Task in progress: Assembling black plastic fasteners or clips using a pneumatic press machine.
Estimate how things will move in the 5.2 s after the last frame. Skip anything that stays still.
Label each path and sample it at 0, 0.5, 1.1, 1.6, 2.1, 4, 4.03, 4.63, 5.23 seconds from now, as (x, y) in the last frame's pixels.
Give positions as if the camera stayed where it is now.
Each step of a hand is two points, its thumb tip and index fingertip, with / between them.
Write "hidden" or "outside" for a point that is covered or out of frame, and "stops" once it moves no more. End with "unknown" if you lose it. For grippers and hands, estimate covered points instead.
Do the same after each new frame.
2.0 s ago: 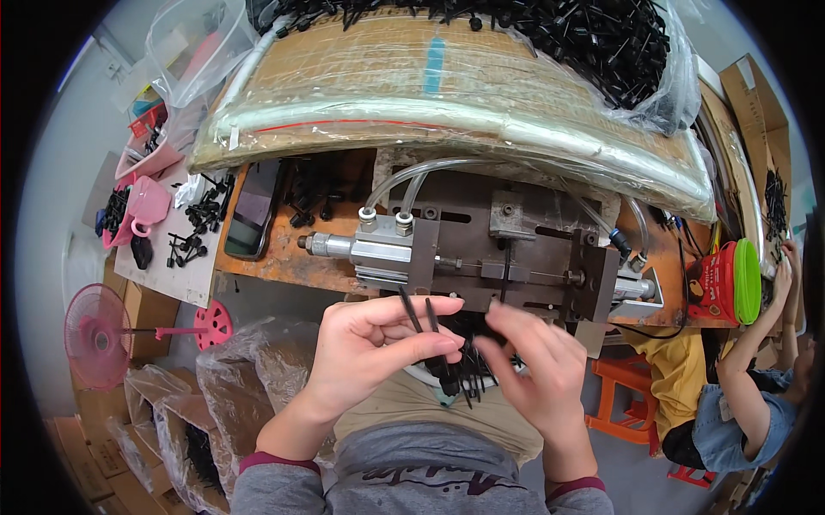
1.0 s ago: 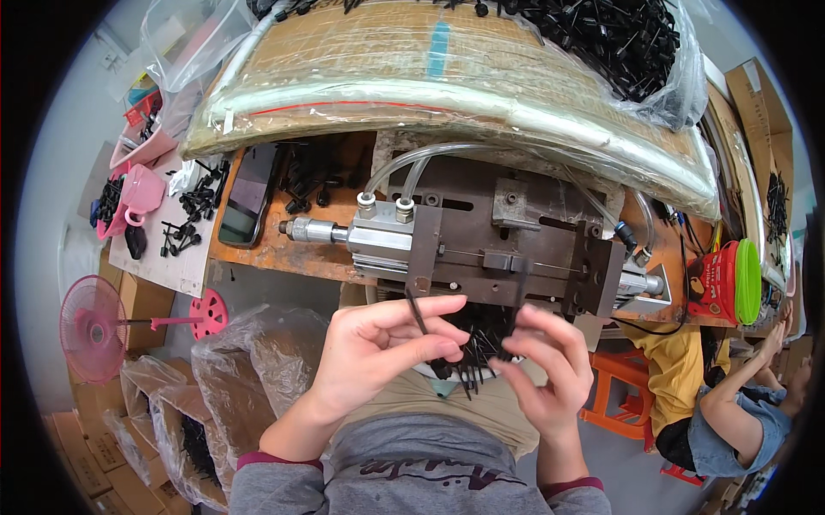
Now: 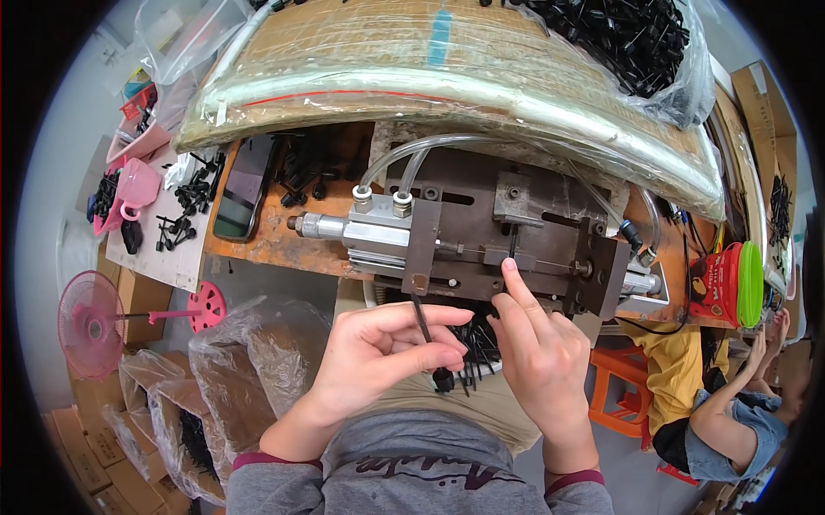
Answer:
black plastic fastener: (429, 340) (492, 322) (503, 254) hidden hidden hidden hidden hidden hidden
left hand: (449, 355)/(459, 314) (468, 359)/(479, 311) (446, 370)/(451, 353) (382, 281)/(385, 260) (376, 184)/(390, 170) (366, 212)/(388, 180) (365, 211)/(388, 178) (371, 218)/(395, 177) (368, 221)/(394, 177)
right hand: (510, 326)/(508, 306) (489, 376)/(494, 356) (496, 326)/(503, 307) (460, 422)/(470, 409) (468, 376)/(480, 368) outside outside outside outside

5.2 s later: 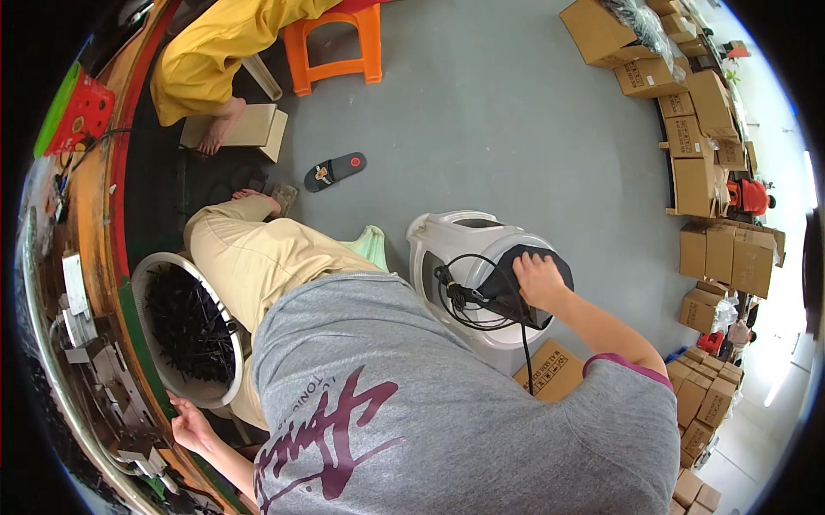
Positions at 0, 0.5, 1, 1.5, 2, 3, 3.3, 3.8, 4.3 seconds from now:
left hand: (182, 416)/(160, 397) (181, 414)/(157, 394) (179, 412)/(156, 391) (178, 412)/(157, 392) (177, 411)/(155, 390) (183, 414)/(166, 397) (194, 416)/(172, 397) (209, 396)/(193, 390) (258, 336)/(251, 332)
right hand: (525, 289)/(522, 261) (542, 272)/(525, 246) (541, 259)/(522, 242) (539, 271)/(523, 241) (536, 254)/(522, 244) (534, 279)/(521, 243) (519, 263)/(512, 226) (264, 244)/(249, 240) (64, 379)/(60, 388)

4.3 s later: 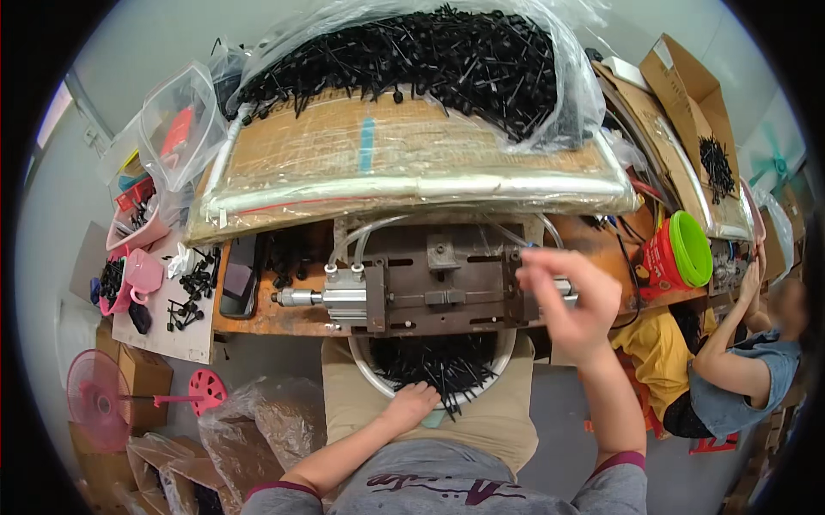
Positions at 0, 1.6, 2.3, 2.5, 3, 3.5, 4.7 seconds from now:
large clear plastic bag: (570, 90) (530, 34) (563, 48) (563, 45) (548, 82) stops
black plastic fastener: hidden hidden hidden hidden (495, 136) (534, 100) (450, 296)
black plastic fastener: hidden hidden hidden hidden hidden (411, 103) (405, 283)
left hand: (428, 408)/(432, 402) (466, 172)/(471, 150) (460, 178)/(459, 158) (429, 108)/(415, 82) (422, 136)/(426, 106) (401, 120)/(401, 103) (398, 336)/(375, 286)
right hand: (536, 270)/(533, 254) (533, 58)/(541, 43) (574, 147)/(566, 141) (574, 133)/(569, 126) (496, 144)/(500, 129) (523, 103)/(514, 97) (464, 348)/(455, 330)

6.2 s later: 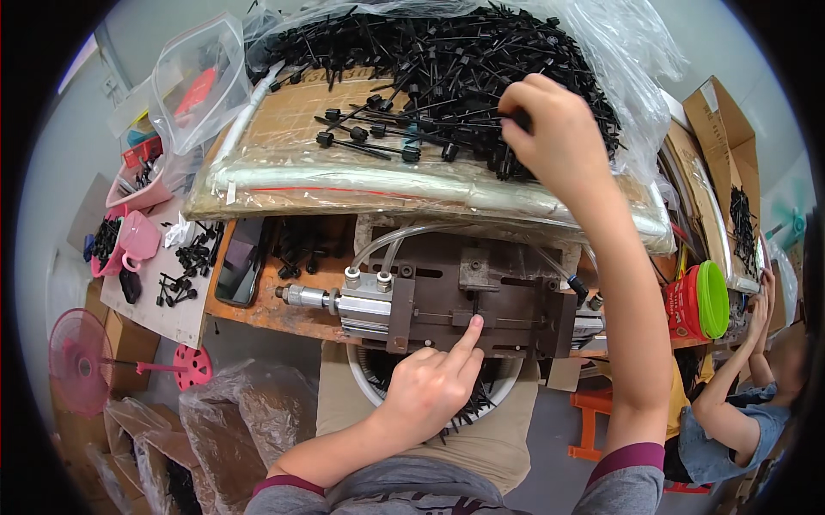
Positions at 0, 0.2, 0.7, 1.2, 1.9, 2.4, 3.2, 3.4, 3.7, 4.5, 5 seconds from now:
black plastic fastener: (518, 120) (569, 84) (513, 305) (554, 298) (518, 333) (476, 315) hidden hidden hidden hidden hidden
black plastic fastener: hidden hidden (496, 341) (475, 319) (475, 323) hidden hidden hidden hidden hidden hidden
black plastic fastener: (391, 151) (391, 151) (391, 151) (391, 151) (391, 151) (400, 148) (487, 323) (481, 323) (492, 314) (476, 314) (475, 313)
black plastic fastener: hidden hidden hidden hidden hidden hidden hidden hidden hidden (524, 55) (576, 39)
left hand: (468, 373)/(470, 358) (468, 375)/(468, 359) (480, 369)/(497, 337) (467, 380)/(472, 360) (470, 374)/(476, 352) (430, 162)/(388, 143) (480, 392)/(481, 370) (472, 385)/(470, 368) (478, 372)/(476, 357) (472, 374)/(468, 359) (469, 371)/(468, 358)
right hand: (512, 115)/(511, 102) (560, 84)/(560, 78) (496, 314)/(490, 311) (583, 330)/(567, 292) (503, 377)/(510, 358) (476, 371)/(476, 360) (560, 133)/(555, 117) (534, 134)/(522, 120) (531, 137)/(526, 125) (527, 68)/(537, 61) (571, 36)/(565, 36)

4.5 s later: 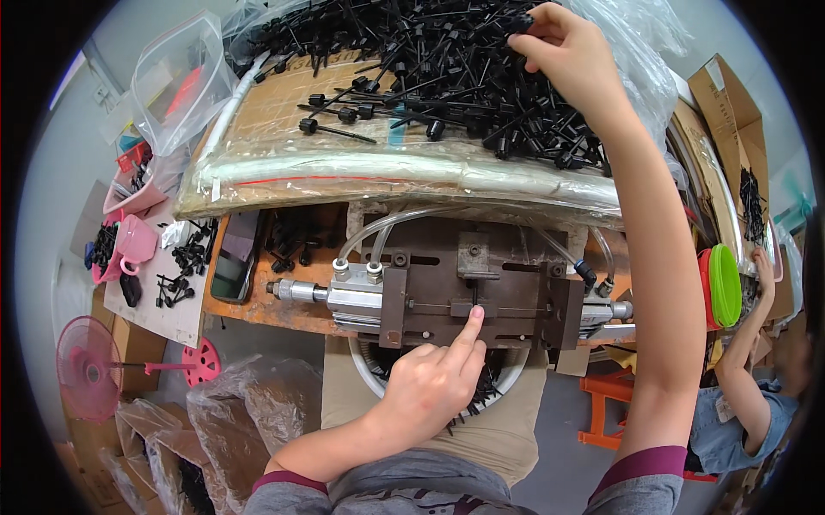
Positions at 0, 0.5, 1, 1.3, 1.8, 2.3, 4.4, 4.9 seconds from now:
black plastic fastener: hidden hidden (523, 135) (505, 358) (506, 370) (497, 357) hidden hidden
black plastic fastener: (516, 26) (571, 7) (586, 116) (521, 312) (495, 347) (542, 319) (567, 356) (565, 324)
left hand: (474, 365)/(469, 350) (471, 363)/(469, 349) (475, 364)/(457, 300) (480, 415)/(492, 354) (476, 425)/(492, 403) (466, 426)/(482, 403) (463, 371)/(470, 352) (474, 370)/(481, 344)
right hand: (520, 39)/(530, 32) (565, 4)/(559, 5) (592, 122)/(573, 104) (538, 313)/(531, 297) (529, 315)/(530, 299) (576, 297)/(563, 292) (598, 350)/(592, 336) (577, 352)/(608, 300)

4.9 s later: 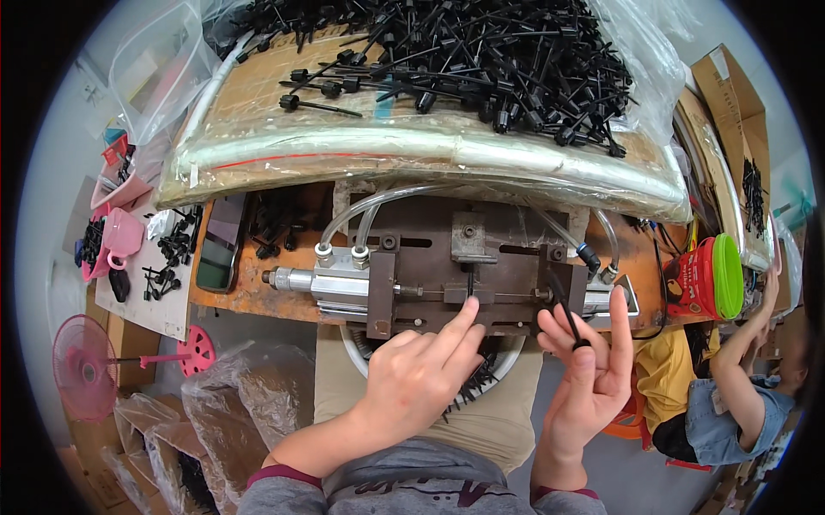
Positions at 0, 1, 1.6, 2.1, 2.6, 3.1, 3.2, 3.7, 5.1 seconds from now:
black plastic fastener: (567, 313) (472, 287) (472, 287) hidden hidden hidden hidden hidden hidden
bunch of black plastic fasteners: hidden (419, 65) (484, 8) (582, 29) (536, 243) (591, 287) (590, 299) (582, 335) (553, 369)
black plastic fastener: hidden hidden hidden hidden hidden (484, 328) (470, 300) (471, 291) hidden
left hand: (469, 360)/(476, 333) (462, 353)/(467, 338) (458, 353)/(463, 339) (482, 410)/(479, 371) (463, 306)/(463, 254) (466, 395)/(475, 368) (461, 375)/(467, 352) (462, 356)/(466, 335) (459, 357)/(466, 337)
right hand: (580, 344)/(613, 288) (452, 83)/(440, 78) (466, 21)/(481, 13) (586, 24)/(574, 21) (525, 238)/(525, 223) (587, 288)/(595, 273) (594, 300)/(605, 283) (569, 345)/(593, 334) (537, 364)/(584, 309)

